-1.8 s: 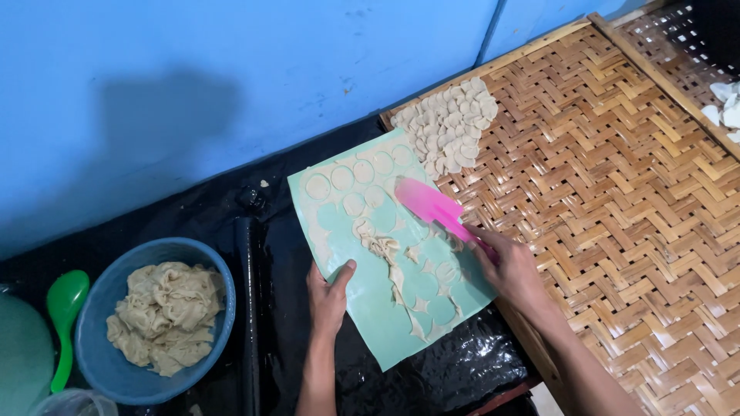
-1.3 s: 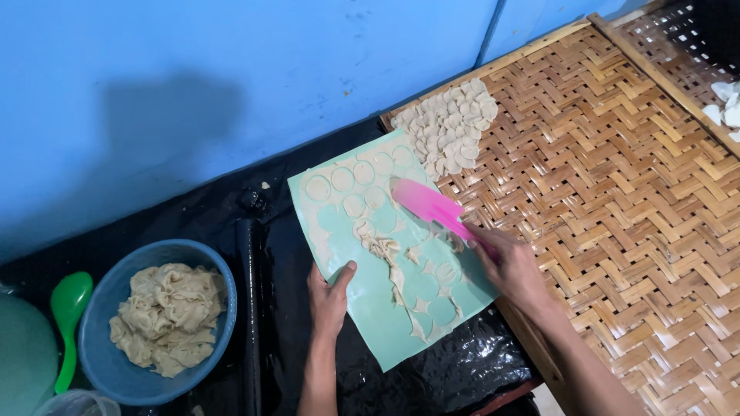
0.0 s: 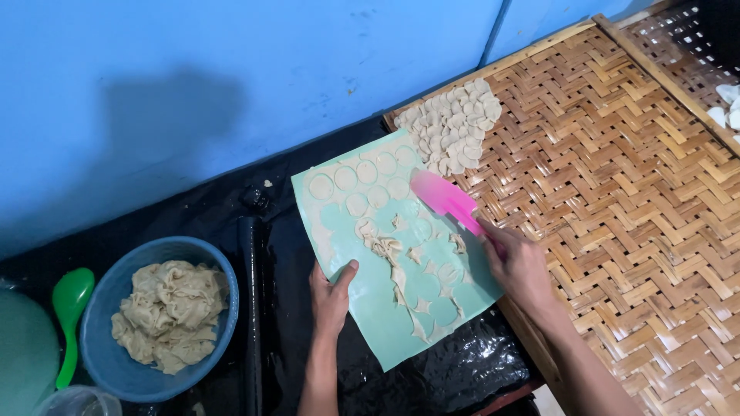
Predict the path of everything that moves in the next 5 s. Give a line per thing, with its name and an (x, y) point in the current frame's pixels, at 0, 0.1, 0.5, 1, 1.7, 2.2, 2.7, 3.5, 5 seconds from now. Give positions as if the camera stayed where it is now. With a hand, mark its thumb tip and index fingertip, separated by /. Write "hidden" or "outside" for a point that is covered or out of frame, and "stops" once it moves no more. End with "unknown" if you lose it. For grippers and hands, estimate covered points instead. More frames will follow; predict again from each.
pink plastic spatula: (447, 198) (445, 197) (438, 201) (436, 198) (449, 200) (528, 135) (530, 147) (419, 207) (424, 201)
round dough cutout: (399, 188) (399, 188) (399, 188) (399, 186) (413, 187) (502, 110) (498, 126) stops
round dough cutout: (378, 196) (378, 196) (378, 196) (378, 196) (378, 196) (378, 196) (378, 196) (381, 186) (387, 183)
right hand: (483, 240)/(480, 219) (481, 237)/(476, 215) (474, 236)/(470, 219) (475, 237)/(471, 222) (494, 245)/(486, 232) (544, 182)/(542, 171) (548, 187)/(553, 175) (459, 247)/(454, 228) (464, 247)/(455, 235)

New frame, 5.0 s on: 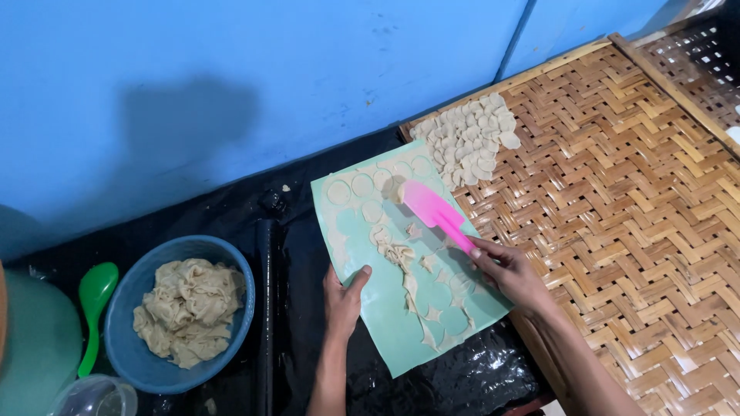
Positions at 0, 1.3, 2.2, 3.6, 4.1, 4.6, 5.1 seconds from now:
pink plastic spatula: (436, 210) (528, 173) (414, 222) (533, 185) (541, 174) (535, 181) (481, 210)
mint green cutting mat: (412, 254) (410, 253) (410, 255) (417, 257) (419, 263) (421, 265) (426, 268)
round dough cutout: (400, 192) (498, 143) stops
round dough cutout: (372, 211) (372, 211) (372, 211) (508, 158) (513, 149) (499, 158) (499, 158)
right hand: (475, 258)/(466, 246) (548, 227)/(551, 202) (451, 260)/(447, 243) (548, 232)/(550, 220) (552, 224)/(553, 213) (551, 224)/(555, 207) (509, 260)/(512, 241)

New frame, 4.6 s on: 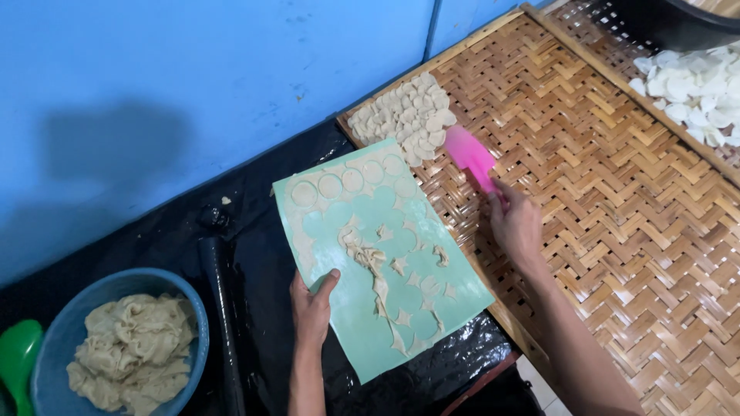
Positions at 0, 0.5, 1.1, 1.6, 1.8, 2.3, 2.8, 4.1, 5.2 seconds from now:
pink plastic spatula: (473, 156) (427, 193) (412, 195) (403, 189) (407, 189) (404, 184) (391, 184) (408, 180) (394, 187)
right hand: (493, 195)/(494, 178) (460, 236)/(460, 217) (442, 235)/(440, 218) (436, 232)/(432, 217) (442, 234)/(436, 219) (435, 231)/(433, 210) (422, 225)/(418, 208) (441, 222)/(440, 201) (428, 224)/(420, 218)

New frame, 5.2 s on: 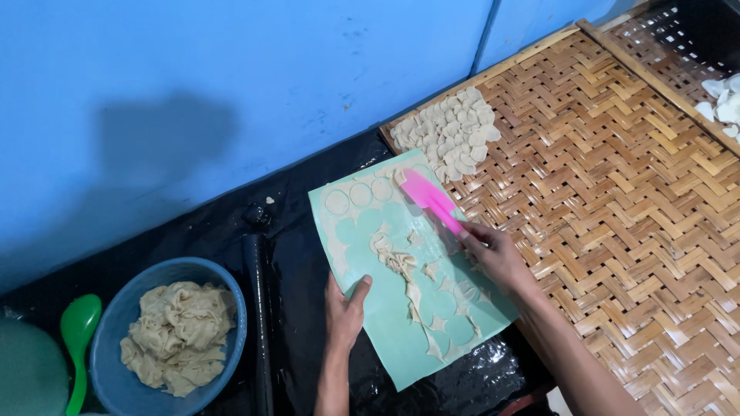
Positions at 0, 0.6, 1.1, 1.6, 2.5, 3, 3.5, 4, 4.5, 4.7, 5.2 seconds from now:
pink plastic spatula: (431, 198) (438, 193) (452, 179) (467, 193) (490, 228) (438, 234) (453, 220) (435, 233) (415, 243) (395, 252) (462, 239)
crumpled dough scrap: (400, 178) (412, 163) (418, 157) (414, 168) stops
small dough piece: hidden hidden hidden (434, 171) (454, 210) (401, 221) (412, 218) stops
right hand: (463, 238)/(455, 230) (475, 242)/(462, 229) (494, 232)/(479, 218) (510, 240)/(499, 226) (524, 275)/(524, 255) (494, 279)/(481, 265) (495, 267)/(490, 243) (478, 279)/(471, 253) (464, 289)/(453, 259) (463, 298)/(439, 268) (502, 285)/(501, 264)

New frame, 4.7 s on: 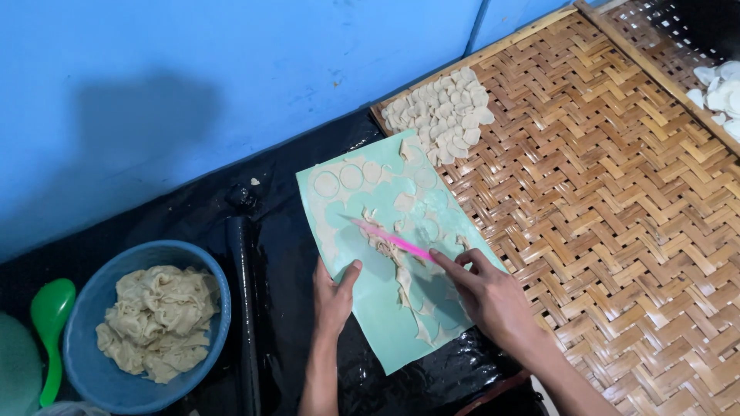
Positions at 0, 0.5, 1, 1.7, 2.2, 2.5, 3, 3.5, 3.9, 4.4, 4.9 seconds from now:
pink plastic spatula: (387, 237) (455, 224) (436, 216) (512, 149) (511, 147) (465, 176) (421, 178) (443, 206) (438, 190) (419, 192) (412, 190)
small dough piece: (404, 202) (404, 202) (401, 198) (486, 127) (480, 130) hidden hidden hidden hidden hidden hidden
right hand: (455, 284)/(431, 254) (493, 270)/(493, 250) (480, 261)/(472, 245) (529, 191)/(532, 179) (530, 195)/(534, 175) (498, 223)/(495, 207) (457, 226)/(452, 204) (484, 245)/(480, 225) (479, 239)/(476, 216) (454, 235)/(451, 217) (453, 232)/(443, 221)

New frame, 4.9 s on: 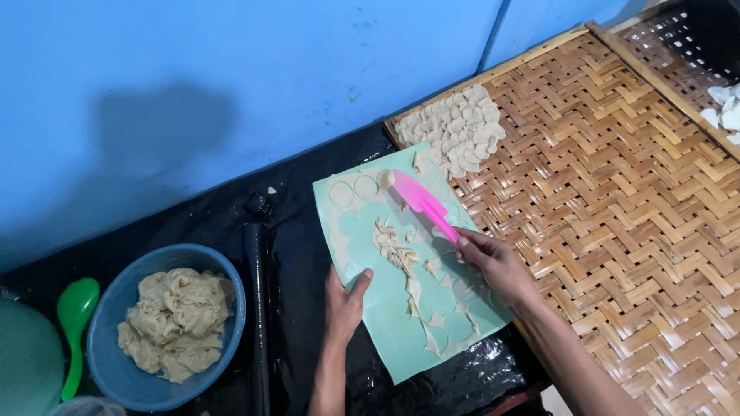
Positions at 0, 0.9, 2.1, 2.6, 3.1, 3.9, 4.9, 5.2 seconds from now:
pink plastic spatula: (422, 201) (441, 189) (440, 200) (425, 204) (523, 172) (518, 169) (477, 210) (478, 212)
round dough cutout: (387, 179) (391, 191) (391, 191) (393, 184) (498, 146) (507, 140) stops
right hand: (463, 244)/(453, 232) (475, 240)/(472, 222) (475, 242)/(474, 224) (463, 246)/(459, 235) (536, 229)/(542, 209) (538, 232)/(536, 214) (511, 259)/(510, 243) (511, 265)/(509, 244)

